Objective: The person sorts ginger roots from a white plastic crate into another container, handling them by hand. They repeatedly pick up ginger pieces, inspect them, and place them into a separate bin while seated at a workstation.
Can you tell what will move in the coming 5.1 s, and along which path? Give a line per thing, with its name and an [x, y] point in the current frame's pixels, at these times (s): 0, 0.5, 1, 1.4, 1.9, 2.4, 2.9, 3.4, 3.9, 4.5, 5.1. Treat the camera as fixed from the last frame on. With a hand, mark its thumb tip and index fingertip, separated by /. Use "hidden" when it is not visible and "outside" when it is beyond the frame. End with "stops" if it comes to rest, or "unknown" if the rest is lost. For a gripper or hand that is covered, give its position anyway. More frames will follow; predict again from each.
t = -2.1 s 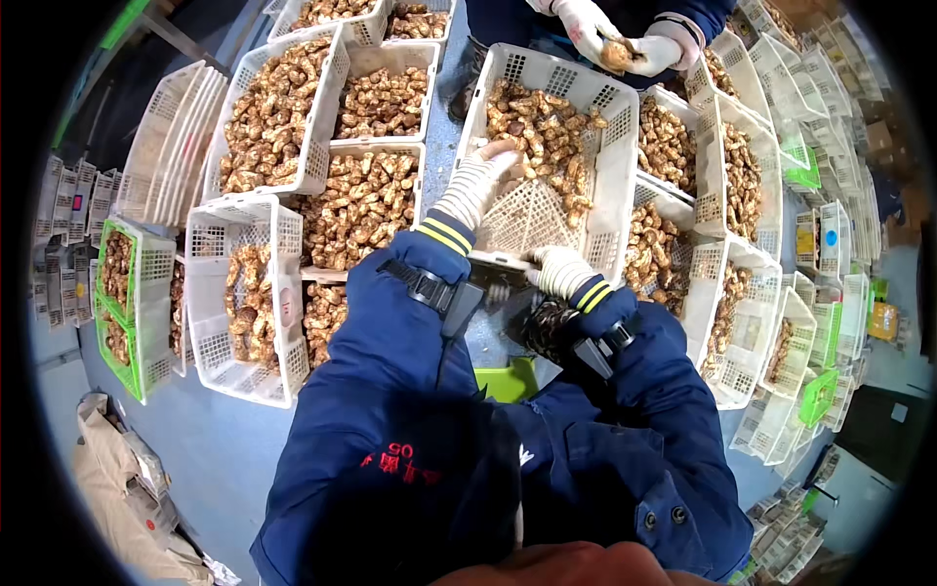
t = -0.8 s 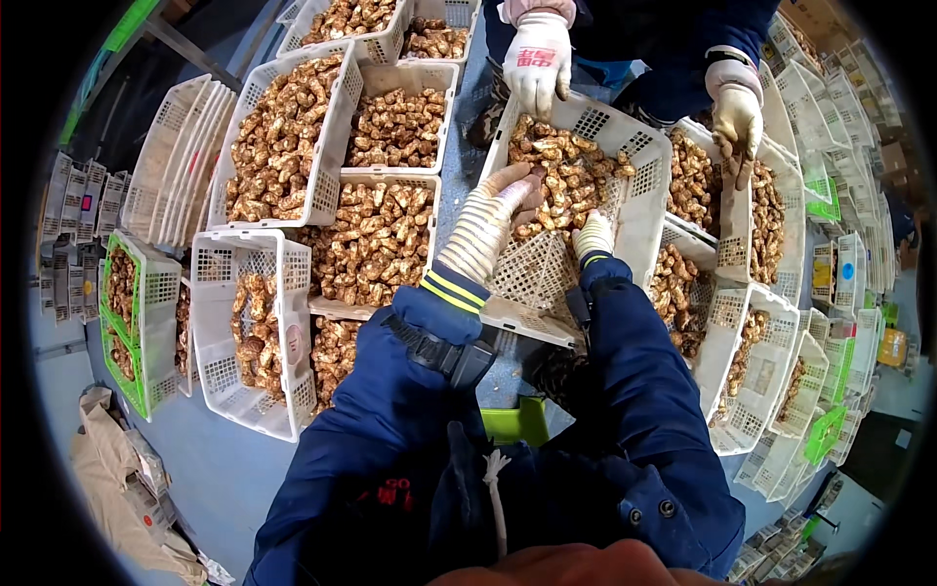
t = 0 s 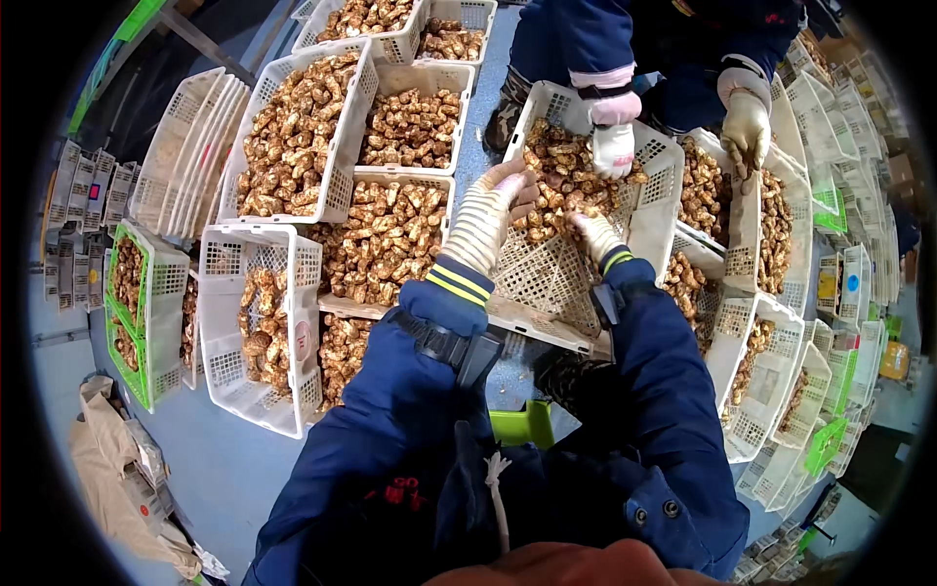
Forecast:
handful of ginger roots: [584, 209] [610, 264] [761, 277] hidden hidden hidden hidden hidden hidden hidden hidden
handful of ginger roots: hidden hidden hidden hidden hidden hidden [617, 191] [609, 204] [563, 228] [548, 226] [537, 225]
left hand: [517, 175]/[523, 166] [520, 180]/[525, 169] [516, 179]/[518, 169] [508, 172]/[505, 161] [513, 173]/[518, 162] [527, 179]/[534, 169] [522, 176]/[527, 166] [547, 172]/[555, 163] [510, 173]/[518, 165] [520, 171]/[529, 160] [515, 168]/[520, 157]
right hand: [568, 214]/[566, 211] [665, 230]/[594, 223] [796, 285]/[765, 258] [675, 212]/[663, 209] [603, 212]/[615, 197] [585, 173]/[592, 170] [603, 204]/[606, 188] [598, 212]/[609, 201] [569, 242]/[575, 221] [545, 241]/[564, 215] [524, 236]/[550, 220]

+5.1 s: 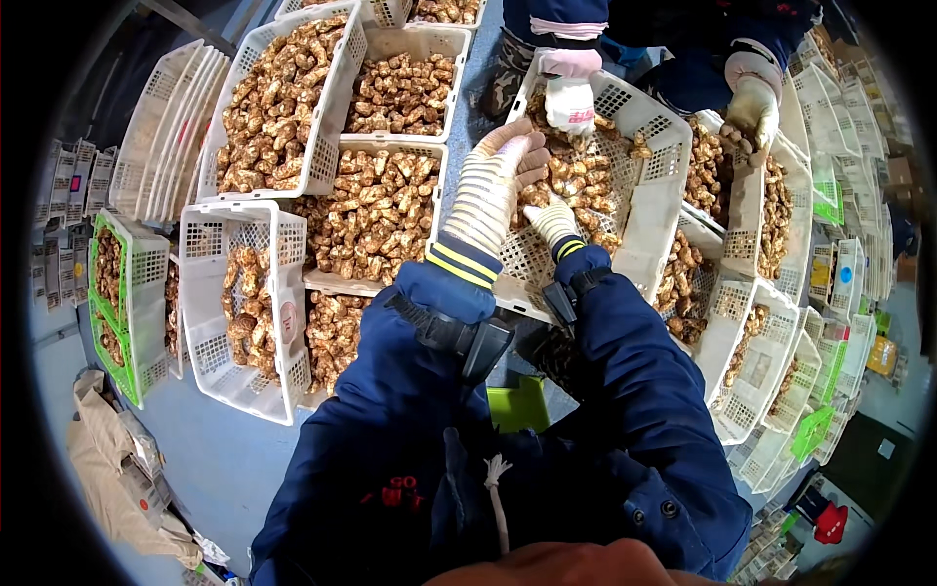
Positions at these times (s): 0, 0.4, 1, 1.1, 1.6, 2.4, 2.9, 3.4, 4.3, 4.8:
handful of ginger roots: [536, 196] [535, 192] [643, 207] [717, 208] hidden hidden hidden hidden hidden hidden
handful of ginger roots: hidden hidden hidden hidden hidden hidden [579, 206] [608, 203] [587, 238] [591, 228]
left hand: [522, 138]/[527, 126] [517, 139]/[525, 126] [514, 140]/[519, 127] [514, 139]/[520, 128] [503, 142]/[507, 129] [520, 141]/[526, 129] [526, 141]/[533, 129] [524, 140]/[532, 130] [510, 143]/[517, 130] [534, 143]/[541, 132]
right hand: [522, 207]/[550, 192] [513, 196]/[540, 185] [640, 207]/[634, 206] [715, 205]/[712, 202] [718, 216]/[711, 213] [592, 214]/[606, 199] [575, 209]/[585, 198] [602, 205]/[613, 195] [592, 253]/[590, 229] [592, 242]/[595, 231]

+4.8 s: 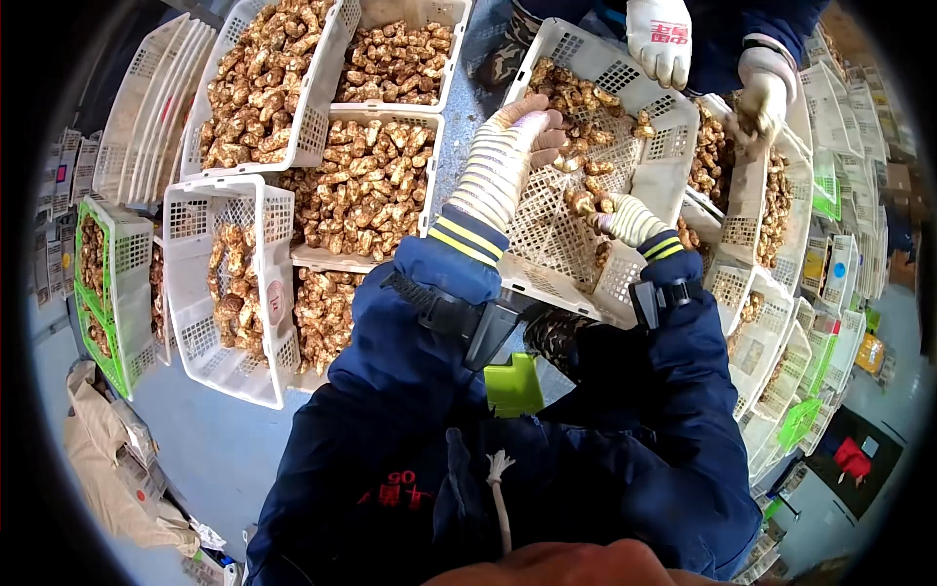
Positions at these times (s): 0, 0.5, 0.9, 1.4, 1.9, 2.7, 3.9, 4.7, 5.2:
handful of ginger roots: [590, 204] [619, 215] [626, 226] [627, 223] [729, 222] hidden hidden hidden hidden
small ginger piece: hidden hidden hidden hidden hidden [616, 340] [592, 324] [607, 350] [642, 382]
slender ginger piece: hidden hidden hidden hidden hidden [614, 333] [614, 333] [616, 341] [648, 383]
left hand: [539, 113]/[546, 103] [614, 187]/[620, 163] [622, 204]/[630, 175] [626, 209]/[629, 185] [599, 158]/[601, 149] [520, 239]/[519, 224] [520, 235]/[519, 222] [525, 238]/[522, 226] [536, 240]/[532, 225]
right hand: [591, 218]/[594, 207] [636, 229]/[602, 222] [624, 236]/[598, 232] [616, 239]/[626, 211] [714, 237]/[721, 221] [615, 351]/[607, 356] [587, 328]/[587, 330] [601, 354]/[603, 349] [646, 383]/[648, 375]

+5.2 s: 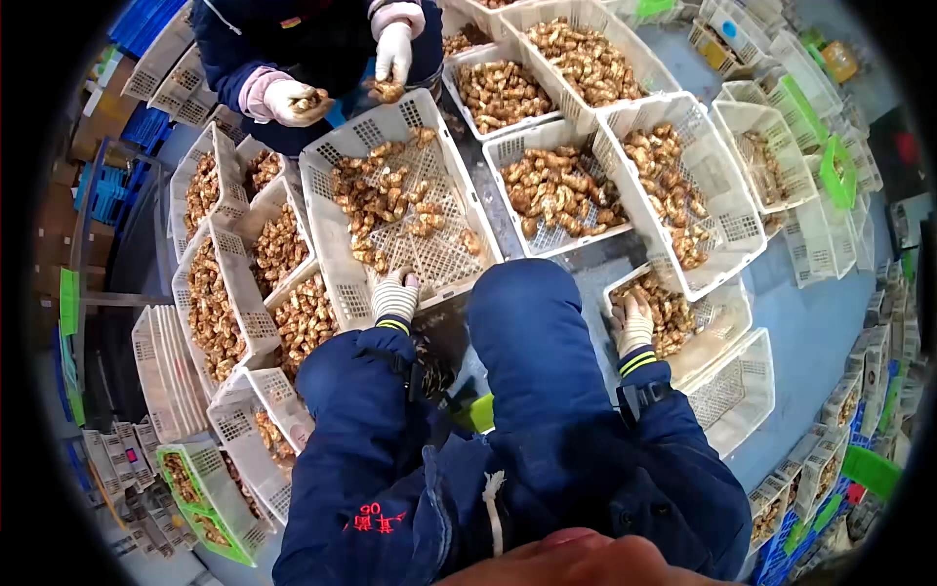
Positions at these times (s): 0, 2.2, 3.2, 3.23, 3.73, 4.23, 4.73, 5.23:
bunch of ginger pieces: hidden [306, 241] [277, 257] [274, 258] [242, 283] [251, 273] [255, 266] [258, 265]
left hand: [411, 275]/[407, 268] [290, 236]/[286, 234] [257, 246]/[256, 247] [252, 248]/[252, 247] [220, 278]/[220, 273] [225, 273]/[226, 272] [231, 267]/[231, 263] [234, 264]/[235, 258]
right hand: [628, 295]/[631, 287] [444, 223]/[436, 213] [426, 233]/[417, 216] [418, 232]/[409, 216] [350, 209]/[345, 227] [373, 222]/[379, 211] [398, 238]/[399, 235] [382, 260]/[390, 243]

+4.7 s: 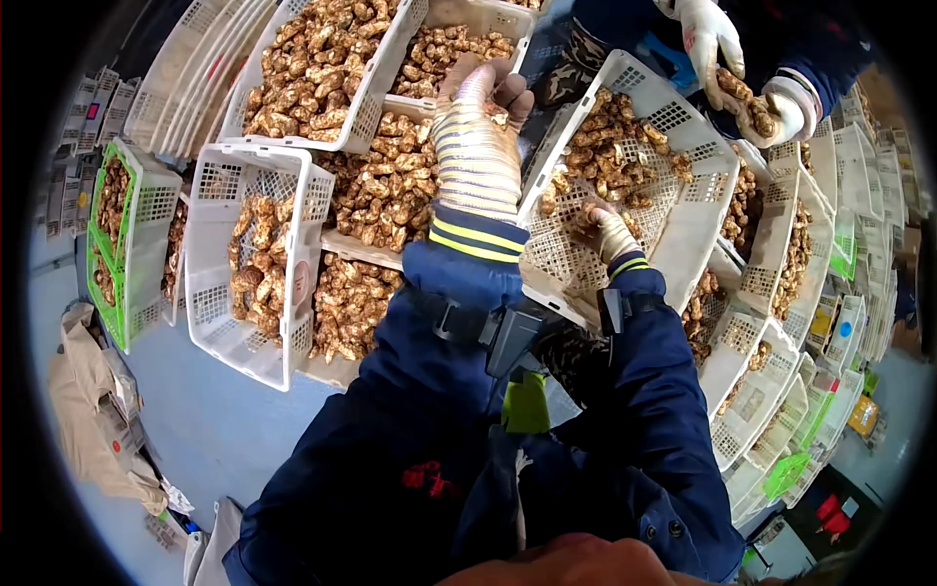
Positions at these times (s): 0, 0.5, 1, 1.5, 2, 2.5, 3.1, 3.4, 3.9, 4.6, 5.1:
bunch of ginger pieces: [498, 113] [497, 115] [451, 90] [459, 89] [468, 90] [461, 90] [478, 91] [478, 90] [479, 90] [542, 99] [508, 93]
left hand: [465, 73]/[459, 61] [470, 74]/[467, 62] [481, 68]/[462, 53] [490, 67]/[463, 52] [499, 69]/[473, 51] [498, 72]/[475, 54] [507, 71]/[487, 55] [508, 70]/[485, 55] [509, 72]/[489, 55] [564, 81]/[543, 62] [542, 70]/[519, 53]
right hand: [571, 203]/[569, 198] [539, 204]/[554, 194] [573, 156]/[561, 134] [545, 196]/[548, 170] [616, 179]/[605, 176] [566, 164]/[567, 157] [641, 171]/[628, 170] [606, 170]/[610, 163] [644, 182]/[643, 179] [623, 134]/[578, 121] [589, 149]/[567, 142]

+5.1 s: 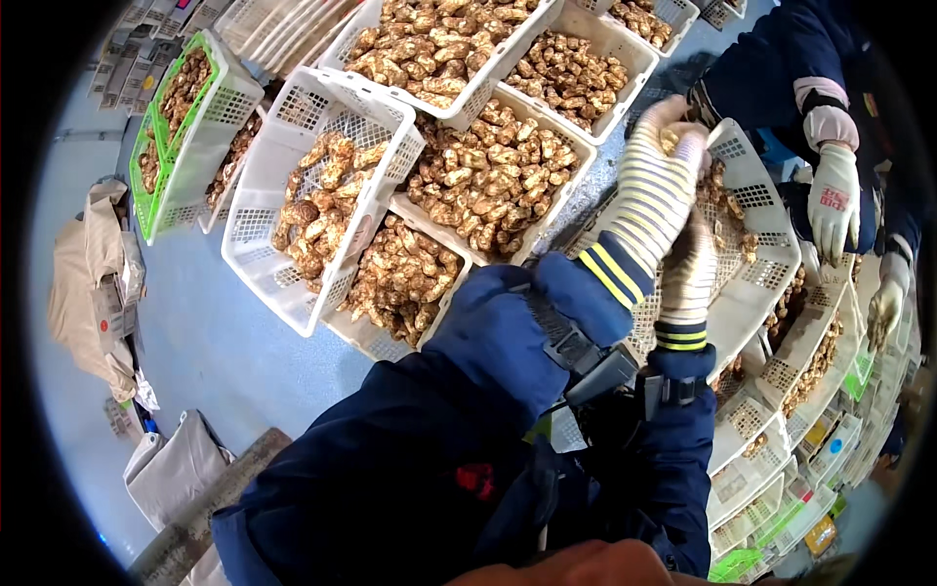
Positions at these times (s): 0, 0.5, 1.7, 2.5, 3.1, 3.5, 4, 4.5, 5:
bunch of ginger pieces: [671, 141] hidden hidden hidden hidden hidden hidden hidden [692, 182]
left hand: [710, 137]/[691, 109] [712, 159]/[704, 134] [721, 176]/[722, 171] [722, 194]/[722, 168] [728, 195]/[727, 171] [736, 205]/[735, 183] [724, 188]/[718, 161] [723, 199]/[716, 169] [727, 196]/[714, 167]
right hand: [705, 218]/[687, 203] [641, 413]/[662, 401] [591, 377]/[603, 378] [588, 371]/[598, 375] [590, 370]/[599, 377] [591, 370]/[599, 379] [598, 375]/[604, 385] [664, 365]/[668, 357] [681, 322]/[677, 322]

